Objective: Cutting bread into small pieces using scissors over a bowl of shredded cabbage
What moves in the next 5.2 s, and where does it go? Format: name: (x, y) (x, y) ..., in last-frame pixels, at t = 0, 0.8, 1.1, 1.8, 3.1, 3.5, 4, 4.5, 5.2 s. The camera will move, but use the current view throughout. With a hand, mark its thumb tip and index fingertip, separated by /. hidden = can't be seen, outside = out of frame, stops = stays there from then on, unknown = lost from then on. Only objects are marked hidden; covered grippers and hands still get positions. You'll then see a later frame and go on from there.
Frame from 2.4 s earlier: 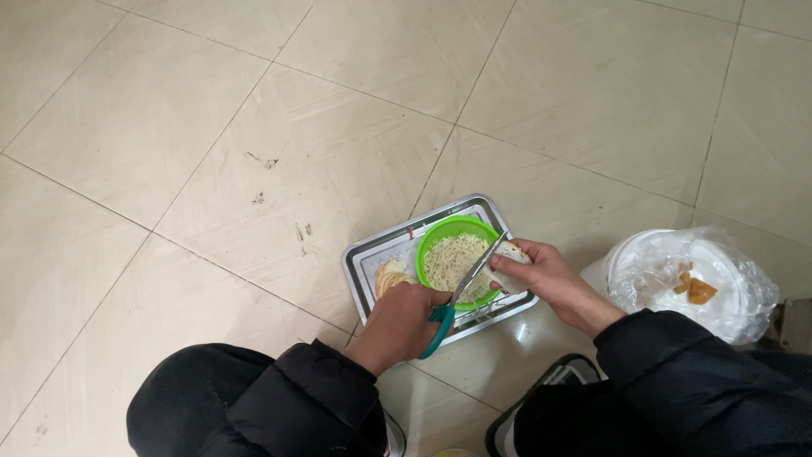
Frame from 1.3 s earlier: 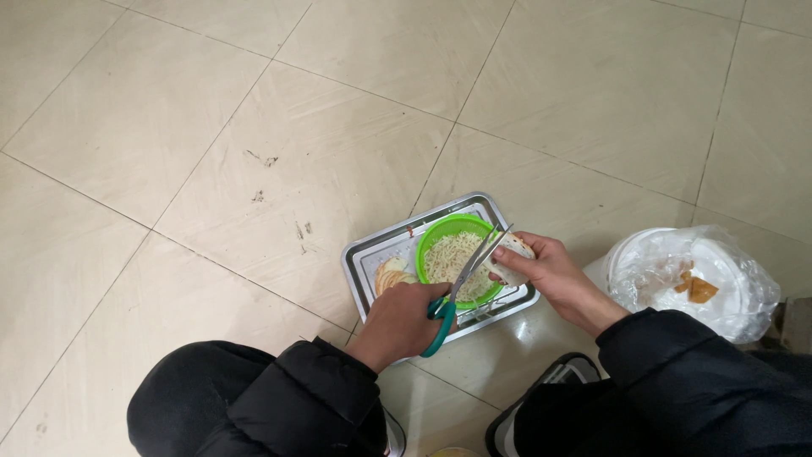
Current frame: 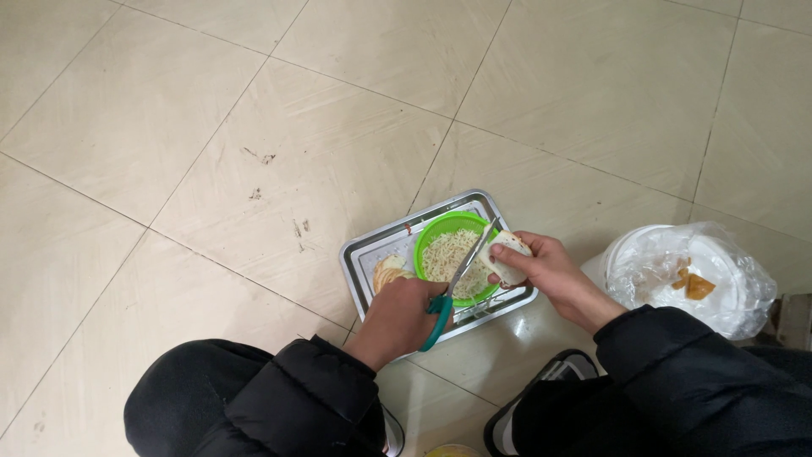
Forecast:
left hand: (452, 318)/(442, 306) (455, 323)/(449, 294) (456, 320)/(447, 302) (457, 318)/(452, 299) (460, 320)/(452, 299) (464, 318)/(453, 301) (454, 313)/(452, 299) (455, 320)/(454, 290) (461, 319)/(453, 303)

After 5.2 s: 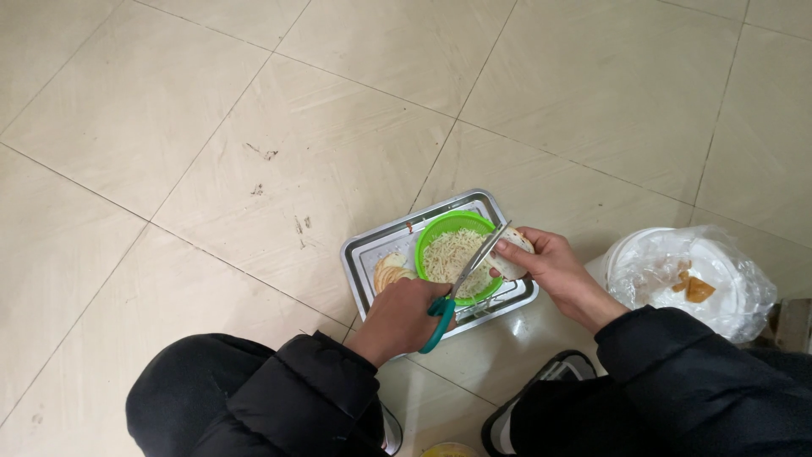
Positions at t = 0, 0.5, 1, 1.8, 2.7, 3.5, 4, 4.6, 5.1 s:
teal-handled scissors: (453, 291) (454, 292) (433, 277) (430, 277) (474, 221) (507, 223) stops
white flatbread piece: (510, 253) (510, 253) (518, 241) (491, 233) (506, 258) stops
orange-brown food chunk: (698, 289) (698, 289) (698, 289) (698, 289) (698, 289) (717, 286) (732, 282) (722, 281) (769, 235)
left hand: (456, 319)/(448, 303) (462, 319)/(448, 304) (412, 296)/(418, 268) (404, 289)/(414, 263) (479, 259)/(477, 222) (505, 260)/(505, 222) stops
right hand: (492, 247)/(493, 248) (493, 246)/(494, 249) (502, 242)/(507, 237) (481, 239)/(483, 223) (558, 240)/(554, 243) (699, 288)/(719, 301) (732, 287)/(745, 303) (718, 290)/(736, 297) (763, 250)/(773, 256)

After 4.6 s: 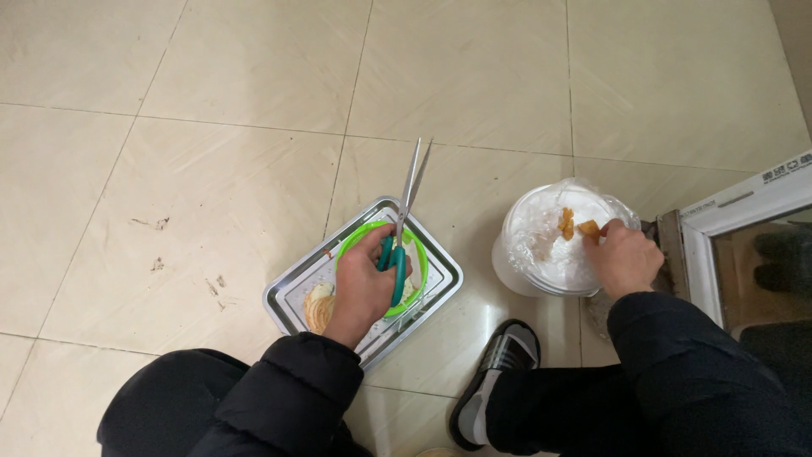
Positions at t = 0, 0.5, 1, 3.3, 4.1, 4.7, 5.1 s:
teal-handled scissors: (400, 228) (398, 225) (386, 222) (304, 190) (317, 217) (345, 254) (353, 256)
white flatbread piece: (414, 264) (414, 264) (414, 264) hidden (372, 206) (394, 210) (402, 221)
orange-brown food chunk: (589, 230) (591, 180) hidden hidden hidden hidden hidden
left hand: (405, 263)/(397, 229) (407, 261)/(393, 228) (397, 258)/(385, 226) (319, 227)/(305, 196) (340, 239)/(322, 213) (352, 275)/(342, 257) (355, 276)/(354, 259)
right hand: (590, 238)/(606, 240) (595, 195)/(605, 197) (711, 351)/(696, 340) (398, 175)/(404, 191) (370, 196)/(368, 197) (381, 204)/(376, 203) (384, 215)/(379, 218)

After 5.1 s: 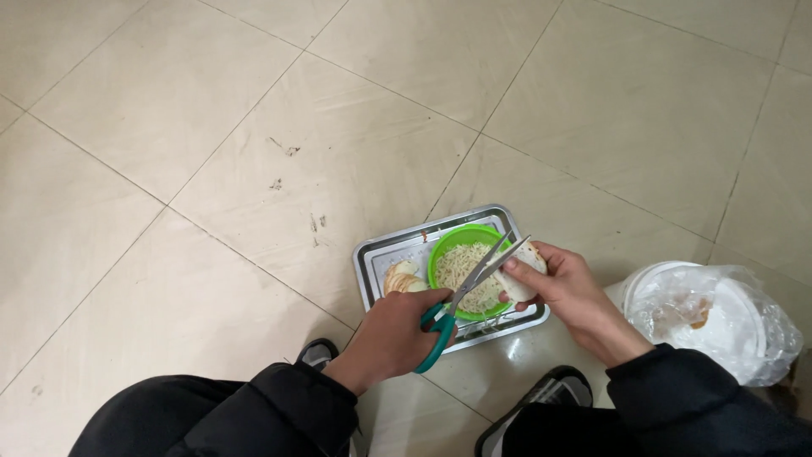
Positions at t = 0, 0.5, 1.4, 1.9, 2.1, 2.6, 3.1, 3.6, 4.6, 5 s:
teal-handled scissors: (453, 303) (452, 306) (453, 314) (455, 316) (451, 310) (451, 308) (451, 300) (442, 287) (426, 254) (438, 264)
white flatbread piece: (521, 270) (519, 273) (521, 278) (521, 280) (523, 275) (535, 259) (524, 268) (543, 258) (552, 249) (545, 250)
left hand: (448, 331)/(452, 304) (444, 334)/(451, 319) (439, 343)/(453, 335) (440, 341)/(456, 328) (438, 334)/(449, 328) (443, 344)/(448, 303) (426, 331)/(441, 280) (418, 317)/(426, 265) (393, 263)/(419, 219) (415, 289)/(421, 243)
right hand: (507, 266)/(498, 263) (510, 268)/(500, 267) (507, 273)/(498, 272) (508, 274)/(500, 275) (515, 272)/(508, 266) (528, 253)/(527, 251) (515, 264)/(515, 261) (538, 252)/(539, 249) (548, 241)/(547, 239) (539, 244)/(539, 244)

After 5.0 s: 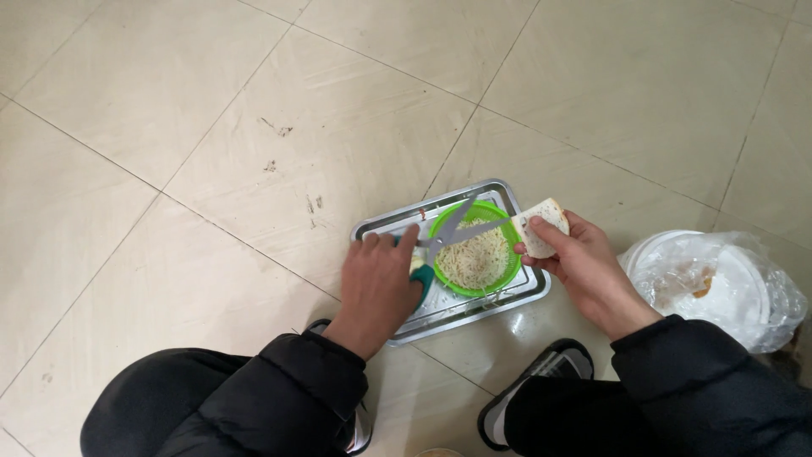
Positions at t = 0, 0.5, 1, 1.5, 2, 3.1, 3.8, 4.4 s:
teal-handled scissors: (433, 246) (452, 269) (449, 274) (452, 280) (452, 280) (455, 287) (451, 285) (449, 275)
white flatbread piece: (540, 227) (533, 233) (520, 238) (521, 240) (517, 242) (513, 251) (518, 243) (537, 231)
left hand: (411, 273)/(414, 226) (454, 306)/(452, 270) (450, 306)/(443, 268) (458, 311)/(449, 270) (461, 315)/(450, 274) (459, 320)/(457, 282) (455, 319)/(452, 277) (430, 310)/(436, 264)
right hand: (535, 221)/(534, 222) (527, 226)/(526, 225) (509, 229)/(509, 228) (507, 233)/(505, 233) (502, 236)/(499, 235) (497, 243)/(494, 244) (504, 237)/(502, 237) (535, 221)/(531, 222)

